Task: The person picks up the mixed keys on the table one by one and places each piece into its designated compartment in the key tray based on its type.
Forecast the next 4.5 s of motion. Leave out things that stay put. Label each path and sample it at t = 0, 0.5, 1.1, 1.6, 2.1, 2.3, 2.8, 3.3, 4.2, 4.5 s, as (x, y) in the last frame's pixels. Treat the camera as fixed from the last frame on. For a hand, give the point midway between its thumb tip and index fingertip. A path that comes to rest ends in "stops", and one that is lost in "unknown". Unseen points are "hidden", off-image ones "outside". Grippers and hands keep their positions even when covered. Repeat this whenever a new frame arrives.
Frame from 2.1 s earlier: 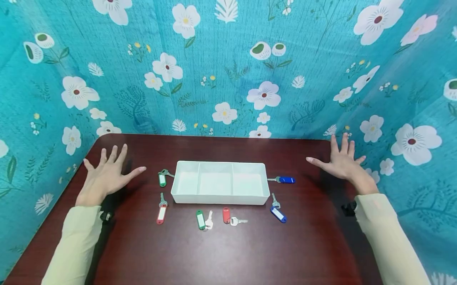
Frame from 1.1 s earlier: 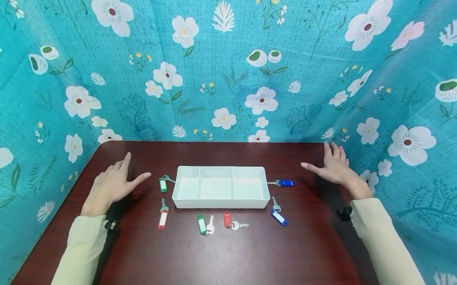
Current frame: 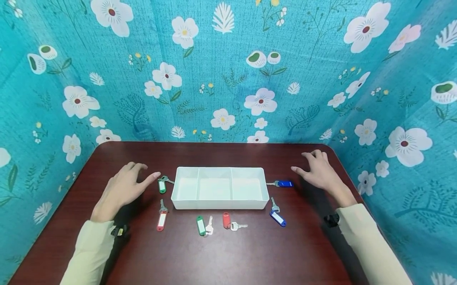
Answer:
left hand: (154, 172) (162, 170) (173, 172) (181, 175) (187, 178) (188, 179) stops
right hand: (303, 161) (298, 164) (294, 171) (291, 172) (291, 174) (289, 178) (287, 182) (287, 185) (283, 185) (283, 185)

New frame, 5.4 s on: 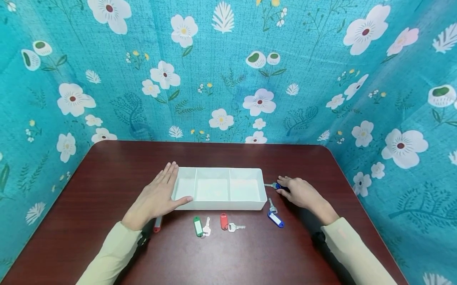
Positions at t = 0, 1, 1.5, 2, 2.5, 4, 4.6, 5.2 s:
key with blue tag: (276, 186) (275, 186) (276, 187) (280, 186) (278, 186) (277, 180) (273, 176) (269, 174)
right hand: (281, 186) (282, 188) (285, 188) (284, 185) (285, 187) (284, 175) (281, 171) (276, 169)

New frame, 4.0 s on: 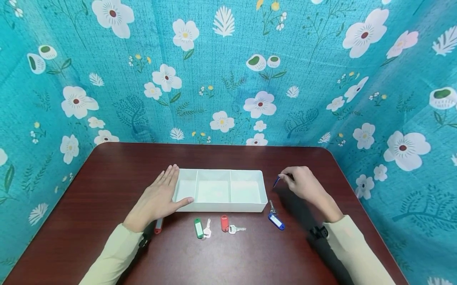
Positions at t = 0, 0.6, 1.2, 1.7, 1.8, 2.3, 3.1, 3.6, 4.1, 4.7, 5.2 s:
key with blue tag: (277, 181) (273, 178) (269, 176) (263, 174) (263, 174) (257, 174) (248, 175) (245, 175) (241, 176) (237, 180) (237, 184)
right hand: (285, 177) (281, 173) (276, 171) (270, 169) (269, 168) (263, 168) (254, 169) (253, 171) (248, 173) (245, 177) (245, 180)

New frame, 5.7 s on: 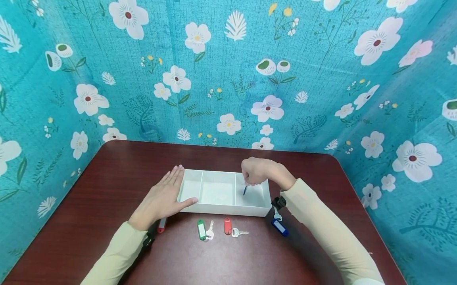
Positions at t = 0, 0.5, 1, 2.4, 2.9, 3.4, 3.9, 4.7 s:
right hand: (252, 186) (251, 187) (250, 185) (256, 189) (256, 189) (261, 187) (267, 188) (278, 198)

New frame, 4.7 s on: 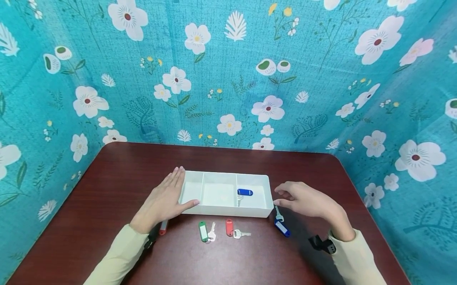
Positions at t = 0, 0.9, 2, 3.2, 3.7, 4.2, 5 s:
key with blue tag: (281, 223) (281, 223) (281, 223) (281, 223) (280, 223) (284, 227) (289, 228)
right hand: (280, 199) (286, 214) (281, 223) (282, 217) (281, 218) (282, 221) (285, 219)

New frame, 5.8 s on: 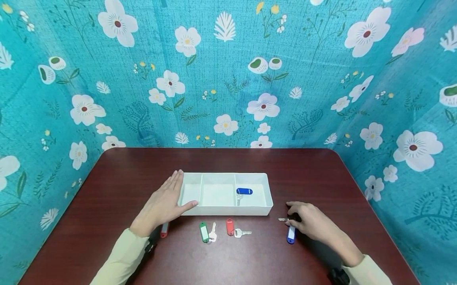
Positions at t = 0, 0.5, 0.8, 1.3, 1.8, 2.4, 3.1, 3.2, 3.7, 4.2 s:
key with blue tag: (290, 230) (293, 230) (294, 228) (292, 224) (290, 222) (286, 218) (282, 205) (282, 205) (278, 197) (273, 192)
right hand: (292, 222) (295, 224) (294, 221) (294, 215) (291, 212) (291, 209) (291, 200) (290, 200) (287, 195) (280, 190)

